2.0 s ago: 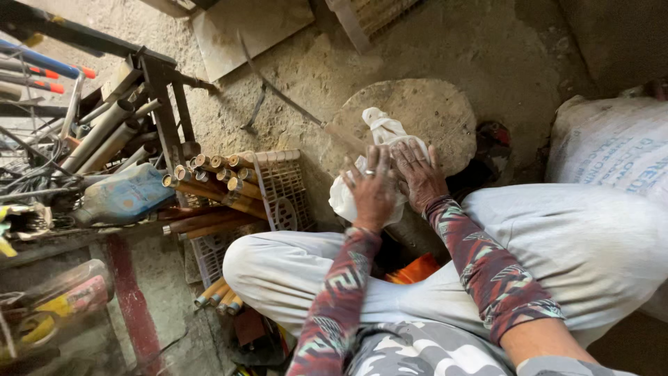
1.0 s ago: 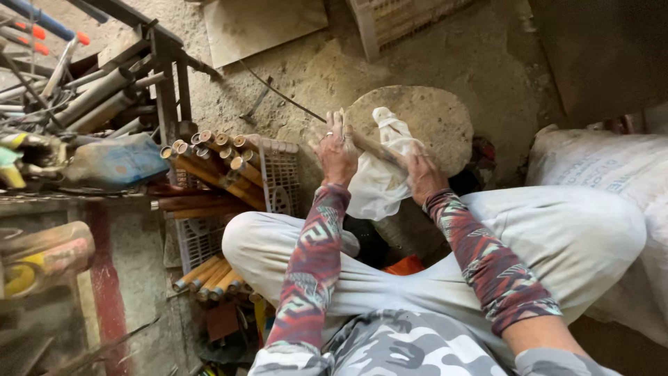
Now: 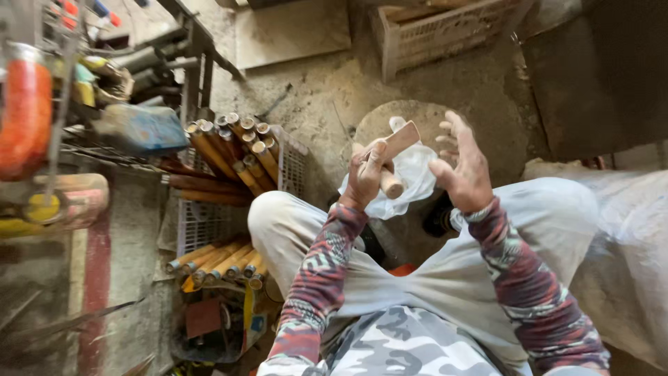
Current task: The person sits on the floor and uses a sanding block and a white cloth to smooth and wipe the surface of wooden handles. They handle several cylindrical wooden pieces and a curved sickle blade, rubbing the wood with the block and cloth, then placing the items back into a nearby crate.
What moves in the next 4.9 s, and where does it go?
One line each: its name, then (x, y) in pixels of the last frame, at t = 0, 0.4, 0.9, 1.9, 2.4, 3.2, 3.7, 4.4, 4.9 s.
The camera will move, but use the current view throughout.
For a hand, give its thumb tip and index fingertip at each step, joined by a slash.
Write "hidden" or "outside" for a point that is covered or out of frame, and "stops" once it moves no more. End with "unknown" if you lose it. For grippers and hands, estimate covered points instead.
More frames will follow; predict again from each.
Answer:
sickle with wooden handle: (384, 178) (388, 168) (324, 100) (384, 71) (434, 80) (331, 104) (333, 119) (332, 135) hidden
flat brown sanding pad: (400, 140) (400, 129) (433, 118) (499, 108) (481, 95) (368, 104) (334, 127) (326, 138) (319, 112)
left hand: (382, 145)/(392, 160) (382, 137)/(392, 146) (311, 98)/(337, 88) (433, 61)/(427, 45) (463, 76)/(461, 43) (347, 94)/(339, 78) (352, 103)/(351, 98) (354, 110)/(350, 104) (362, 107)/(354, 99)
right hand: (430, 166)/(442, 123) (411, 139)/(400, 133) (450, 122)/(437, 117) (513, 117)/(497, 106) (501, 100)/(489, 73) (380, 111)/(365, 92) (341, 143)/(323, 107) (328, 133)/(306, 107) (334, 130)/(311, 102)

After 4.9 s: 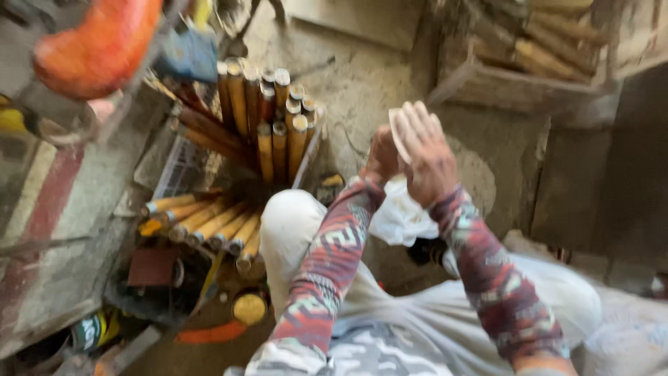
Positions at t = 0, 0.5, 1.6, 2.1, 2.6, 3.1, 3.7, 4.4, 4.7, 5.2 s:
sickle with wooden handle: hidden hidden (377, 140) (391, 143) (405, 147) hidden hidden hidden (405, 145) (403, 148)
flat brown sanding pad: (399, 136) (399, 160) (407, 128) (397, 163) (415, 123) (403, 148) (405, 157) (404, 134) (417, 164) (402, 153)
left hand: (423, 144)/(420, 131) (423, 140)/(421, 131) (425, 147)/(424, 137) (423, 142)/(421, 131) (421, 145)/(418, 134) (424, 152)/(418, 147) (425, 153)/(423, 142) (424, 147)/(423, 137) (425, 147)/(421, 138) (423, 149)/(422, 146)
right hand: (402, 162)/(398, 123) (405, 162)/(398, 124) (403, 163)/(398, 122) (403, 167)/(401, 126) (422, 156)/(412, 119) (401, 172)/(397, 135) (404, 174)/(399, 134) (405, 164)/(398, 135) (424, 177)/(419, 142) (403, 170)/(403, 131)

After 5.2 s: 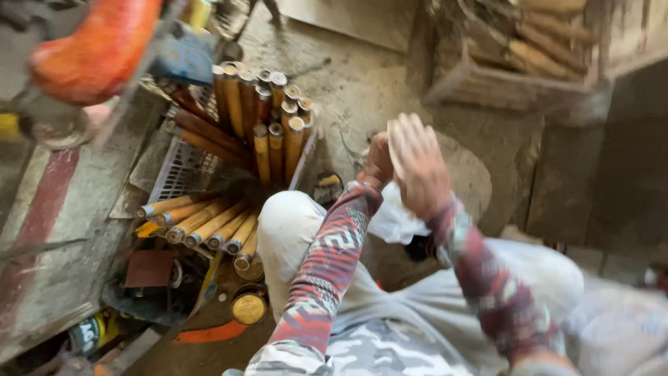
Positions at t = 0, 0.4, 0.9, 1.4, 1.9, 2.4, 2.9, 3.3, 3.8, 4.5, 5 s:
sickle with wooden handle: (397, 145) (396, 147) hidden hidden hidden hidden (392, 141) (389, 142) (389, 137) (386, 142) (368, 141)
flat brown sanding pad: (396, 149) (403, 133) (394, 165) (394, 166) (387, 144) (385, 147) (423, 118) (398, 127) (396, 181) (400, 129) (410, 147)
left hand: (417, 147)/(415, 144) (419, 149)/(416, 141) (416, 148)/(414, 140) (415, 148)/(410, 140) (411, 148)/(410, 141) (409, 143)/(406, 136) (406, 139)/(402, 131) (410, 144)/(405, 139) (403, 135)/(398, 123) (408, 143)/(404, 133) (384, 143)/(374, 135)
right hand: (396, 166)/(396, 127) (402, 164)/(399, 127) (400, 168)/(396, 130) (400, 176)/(395, 139) (390, 162)/(386, 124) (385, 163)/(383, 124) (418, 146)/(412, 110) (398, 156)/(394, 119) (401, 198)/(397, 160) (401, 158)/(398, 124) (410, 163)/(406, 130)

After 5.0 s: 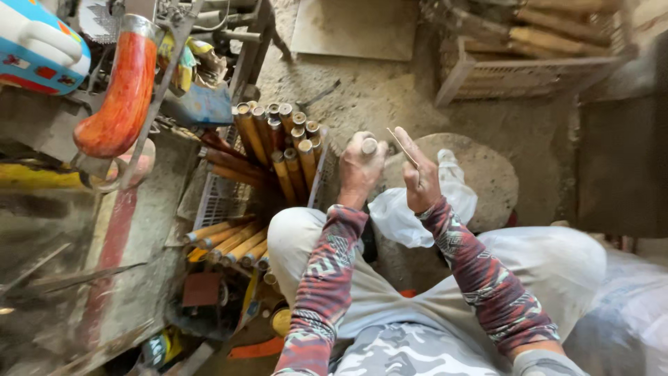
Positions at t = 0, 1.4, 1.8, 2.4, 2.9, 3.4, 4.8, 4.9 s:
sickle with wooden handle: (368, 147) (332, 160) (338, 155) (339, 148) (348, 139) (349, 146) (349, 134) (353, 132)
flat brown sanding pad: (402, 147) (371, 165) (357, 155) (360, 147) (375, 118) (386, 119) (407, 147) (405, 143)
left hand: (384, 146)/(374, 141) (352, 145)/(340, 136) (363, 151)/(359, 140) (362, 150)/(360, 142) (363, 153)/(365, 141) (368, 154)/(366, 139) (377, 139)/(375, 127) (380, 140)/(379, 127)
right hand: (404, 163)/(395, 132) (375, 178)/(365, 145) (359, 165)/(346, 131) (368, 152)/(355, 119) (379, 143)/(371, 109) (393, 136)/(380, 104) (414, 163)/(403, 126) (413, 163)/(402, 126)

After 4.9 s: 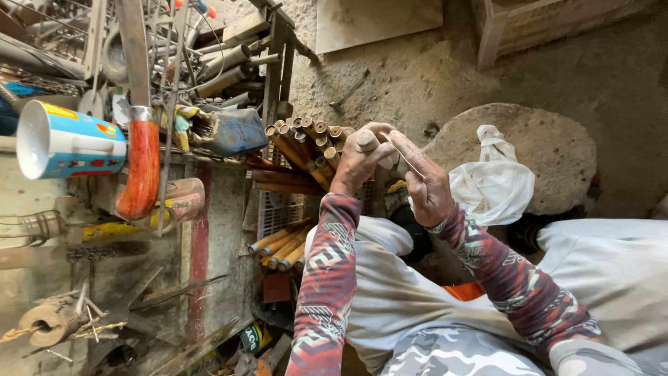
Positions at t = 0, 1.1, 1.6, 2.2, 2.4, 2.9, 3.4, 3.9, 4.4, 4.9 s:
sickle with wooden handle: (366, 141) (362, 140) (357, 139) (354, 134) (351, 136) (352, 131) (353, 137) (360, 137) (355, 141) hidden
flat brown sanding pad: (403, 155) (365, 140) (354, 128) (374, 156) (344, 127) (363, 167) (355, 144) (366, 139) (356, 140) (354, 159)
left hand: (394, 144)/(392, 130) (385, 137)/(389, 128) (376, 131)/(381, 126) (376, 122)/(376, 125) (369, 124)/(374, 119) (365, 119)/(366, 120) (374, 130)/(373, 125) (380, 134)/(383, 127) (366, 132)/(375, 130) (376, 141)/(377, 139)
right hand: (413, 173)/(398, 137) (373, 157)/(362, 120) (360, 160)/(345, 122) (382, 162)/(367, 128) (357, 154)/(335, 118) (373, 180)/(358, 145) (364, 153)/(347, 125) (378, 154)/(351, 123) (361, 163)/(349, 125) (364, 172)/(349, 140)

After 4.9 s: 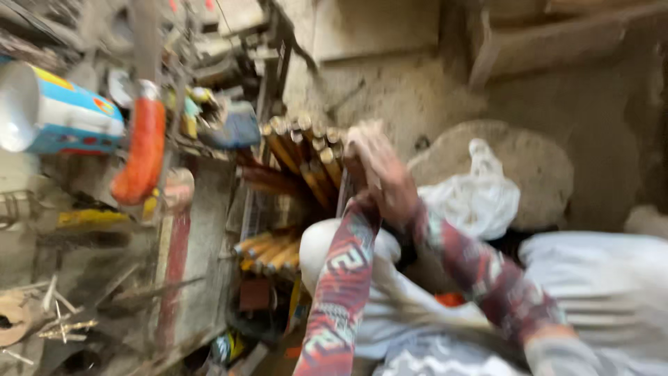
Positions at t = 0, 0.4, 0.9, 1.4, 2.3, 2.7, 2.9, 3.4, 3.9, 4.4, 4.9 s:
sickle with wooden handle: hidden hidden hidden (353, 143) (358, 162) (351, 135) (351, 130) (368, 140) (368, 124) (384, 126) (391, 122)
flat brown sanding pad: (362, 154) (365, 154) (369, 152) (398, 166) (361, 155) (397, 159) (390, 126) (383, 148) (399, 167) (402, 125) (414, 114)
left hand: (378, 141)/(379, 139) (371, 128)/(372, 121) (377, 150)/(371, 130) (373, 130)/(360, 124) (376, 160)/(376, 147) (369, 124)/(361, 118) (374, 117)/(369, 111) (381, 129)/(380, 123) (387, 112)/(374, 114) (398, 125)/(391, 113) (399, 127)/(394, 123)
right hand: (371, 168)/(360, 133) (380, 160)/(372, 127) (374, 161)/(361, 125) (401, 185)/(391, 152) (366, 162)/(350, 135) (401, 169)/(385, 138) (394, 151)/(389, 112) (382, 148)/(376, 111) (396, 176)/(388, 144) (402, 146)/(401, 105) (418, 141)/(415, 95)

